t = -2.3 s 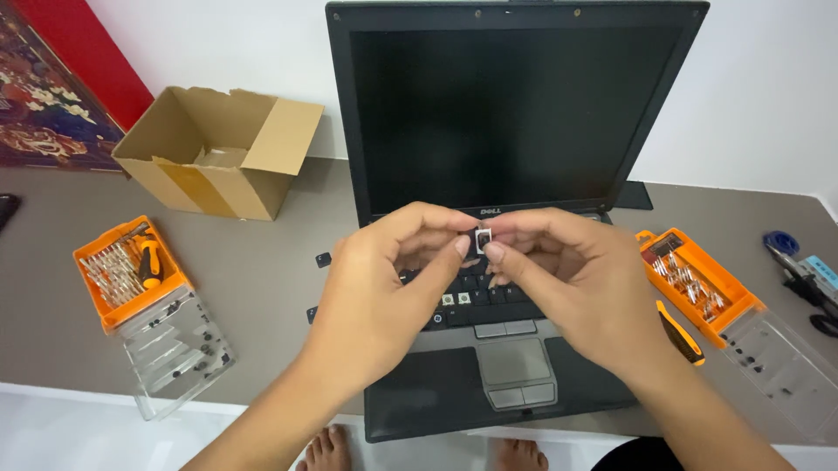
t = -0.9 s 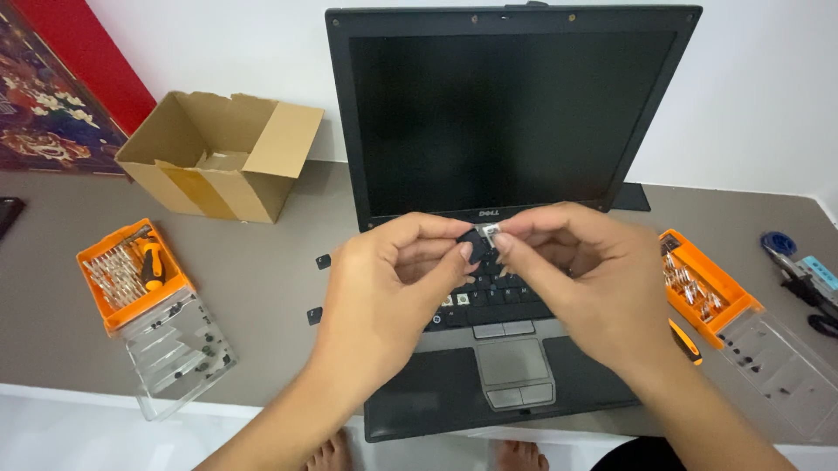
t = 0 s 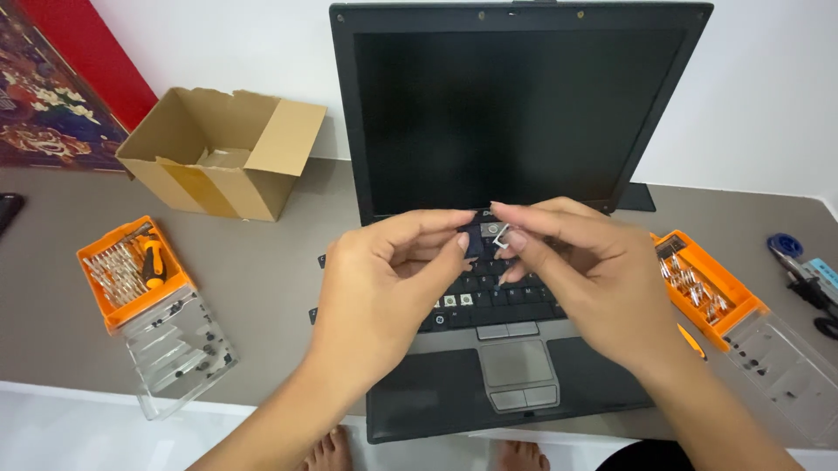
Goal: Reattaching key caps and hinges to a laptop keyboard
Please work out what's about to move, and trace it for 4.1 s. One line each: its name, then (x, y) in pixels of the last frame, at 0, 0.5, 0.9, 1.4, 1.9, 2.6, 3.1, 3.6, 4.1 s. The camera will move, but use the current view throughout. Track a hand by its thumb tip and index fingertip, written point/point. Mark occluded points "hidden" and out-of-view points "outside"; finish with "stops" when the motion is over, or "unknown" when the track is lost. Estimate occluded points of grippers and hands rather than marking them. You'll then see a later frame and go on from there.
black key cap: (473, 241) (479, 246) stops
white plastic key hinge: (501, 237) (494, 250) (494, 252) (493, 252) (493, 253) (499, 251) stops
left hand: (462, 246)/(472, 216) (474, 251)/(482, 234) (476, 252)/(483, 235) (476, 252)/(483, 235) (478, 254)/(485, 241) (481, 260)/(489, 241) (477, 251)/(485, 239) (473, 245)/(489, 229) (475, 248)/(487, 228)
right hand: (512, 242)/(491, 208) (500, 256)/(501, 241) (502, 255)/(500, 240) (499, 259)/(498, 243) (494, 256)/(499, 245) (493, 269)/(511, 253) (497, 266)/(512, 253) (503, 259)/(512, 242) (506, 253)/(497, 229)

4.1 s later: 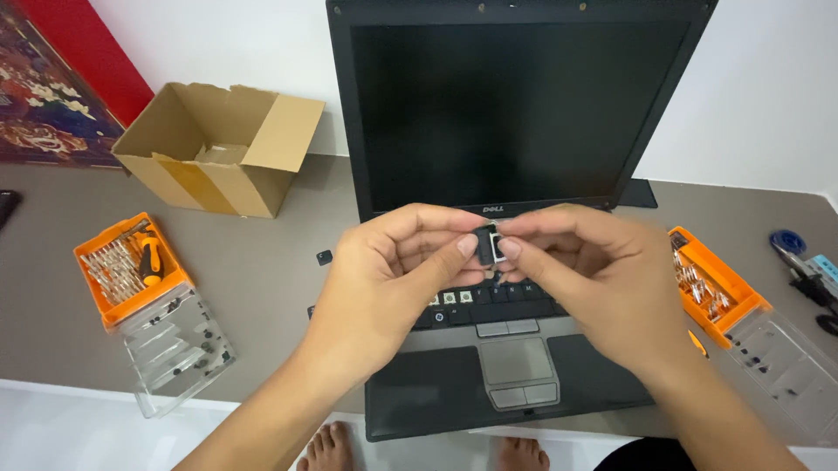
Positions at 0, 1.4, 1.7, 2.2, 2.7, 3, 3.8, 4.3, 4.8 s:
white plastic key hinge: (498, 246) (495, 236) (497, 241) (508, 228) (502, 239) stops
right hand: (506, 252)/(497, 227) (500, 254)/(491, 227) (498, 264)/(494, 232) (510, 251)/(506, 209) (504, 244)/(503, 232) stops

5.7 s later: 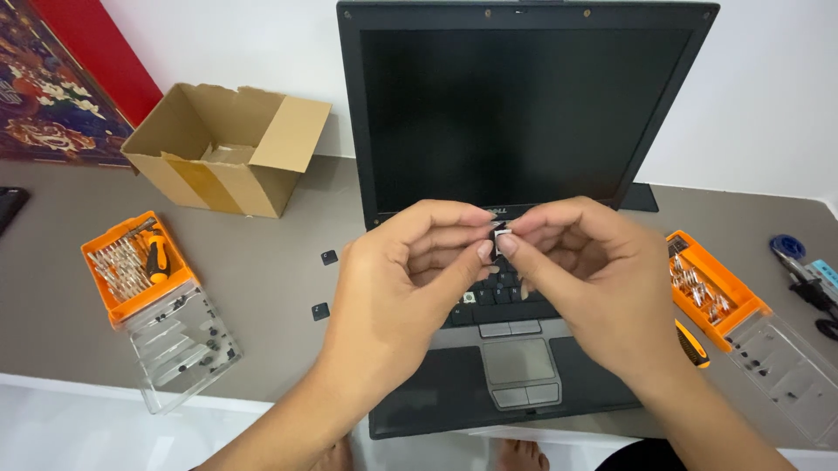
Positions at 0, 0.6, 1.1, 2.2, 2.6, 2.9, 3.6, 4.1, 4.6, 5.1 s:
black key cap: (499, 241) (502, 241) (499, 233) (486, 243) (494, 248) (494, 248) (482, 248) (403, 269) (397, 271) (398, 274)
white plastic key hinge: (503, 241) (505, 242) (494, 234) (486, 243) (494, 248) (493, 249) (482, 248) hidden hidden hidden
left hand: (490, 251)/(491, 223) (500, 258)/(493, 232) (481, 227)/(467, 214) (477, 246)/(448, 235) (483, 258)/(483, 235) (479, 261)/(485, 234) (472, 253)/(473, 252) (383, 280)/(392, 273) (375, 271)/(385, 273) (370, 288)/(385, 287)
right hand: (502, 245)/(509, 234) (505, 252)/(516, 242) (504, 250)/(515, 231) (491, 274)/(487, 250) (503, 259)/(496, 256) (502, 261)/(500, 257) (495, 258)/(490, 244) (421, 271)/(412, 276) (414, 268)/(408, 272) (419, 279)/(413, 281)

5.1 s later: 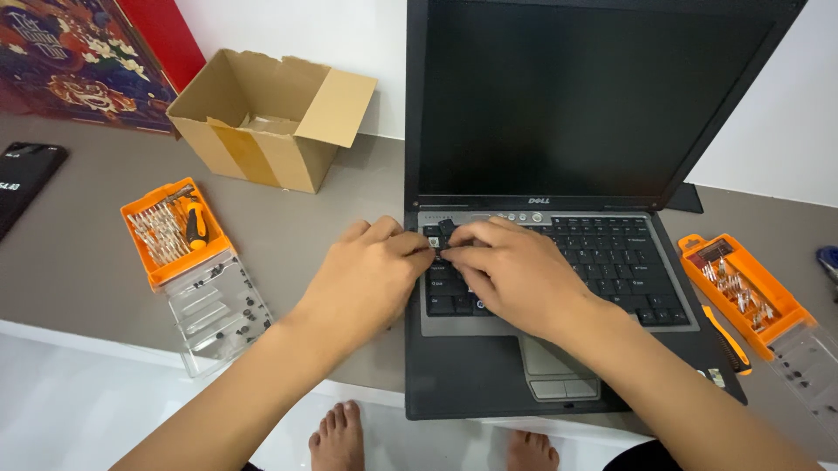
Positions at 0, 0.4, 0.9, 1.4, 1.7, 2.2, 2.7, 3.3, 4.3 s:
black key cap: (439, 256) (440, 256) (438, 253) (434, 235) (429, 226) (424, 224) (445, 234) (482, 222) (514, 216)
white plastic key hinge: hidden hidden hidden (438, 257) (434, 256) (448, 244) (463, 232) hidden (515, 214)
left hand: (409, 269)/(424, 268) (409, 275)/(425, 269) (418, 262)/(425, 251) (422, 237)/(426, 234) (410, 232)/(414, 226) (406, 229)/(411, 222) (432, 239)/(445, 227) (484, 229)/(480, 211) (506, 217)/(512, 199)
right hand: (462, 262)/(453, 264) (464, 266)/(452, 255) (455, 254)/(449, 253) (462, 255)/(452, 249) (453, 255)/(444, 257) (439, 247)/(444, 248) (476, 242)/(469, 240) (501, 226)/(487, 227) (524, 221)/(515, 204)

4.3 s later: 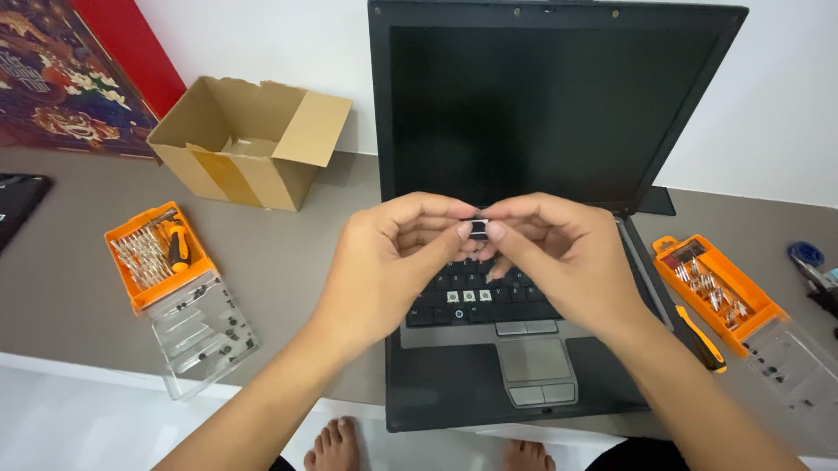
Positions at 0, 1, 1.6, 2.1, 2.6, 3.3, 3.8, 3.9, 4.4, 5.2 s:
black key cap: (478, 229) (481, 226) (481, 227) (483, 229) (477, 224) (483, 273) (487, 284) (489, 283) (471, 268) (415, 261)
white plastic key hinge: (478, 228) (481, 226) (480, 228) (480, 230) (476, 223) (484, 273) (486, 283) (488, 283) hidden hidden
left hand: (468, 231)/(474, 212) (477, 242)/(481, 210) (476, 240)/(480, 221) (480, 246)/(480, 221) (466, 233)/(470, 215) (466, 276)/(451, 252) (469, 282)/(452, 257) (471, 290)/(454, 257) (468, 288)/(463, 256) (405, 266)/(410, 262)
right hand: (488, 233)/(480, 217) (486, 240)/(483, 219) (487, 241)/(489, 229) (484, 236)/(481, 226) (479, 249)/(484, 216) (491, 285)/(474, 267) (494, 286)/(481, 275) (494, 281)/(484, 276) (480, 271)/(459, 261) (426, 264)/(420, 251)

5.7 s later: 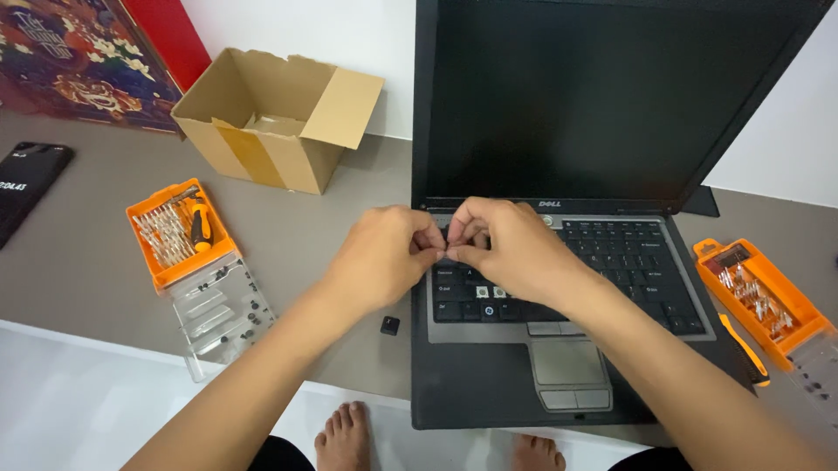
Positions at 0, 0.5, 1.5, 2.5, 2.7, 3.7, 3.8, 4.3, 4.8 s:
left hand: (433, 253)/(436, 252) (433, 258)/(434, 245) (436, 260)/(408, 227) (441, 257)/(407, 224) (445, 261)/(412, 228) (440, 265)/(406, 225) (442, 262)/(408, 224) (450, 263)/(407, 223) (454, 265)/(406, 228)
right hand: (455, 257)/(452, 242) (456, 258)/(451, 250) (454, 260)/(477, 256) (475, 269)/(463, 267) (484, 261)/(466, 257) (492, 267)/(467, 271) (490, 267)/(468, 267) (492, 262)/(470, 248) (492, 261)/(470, 247)

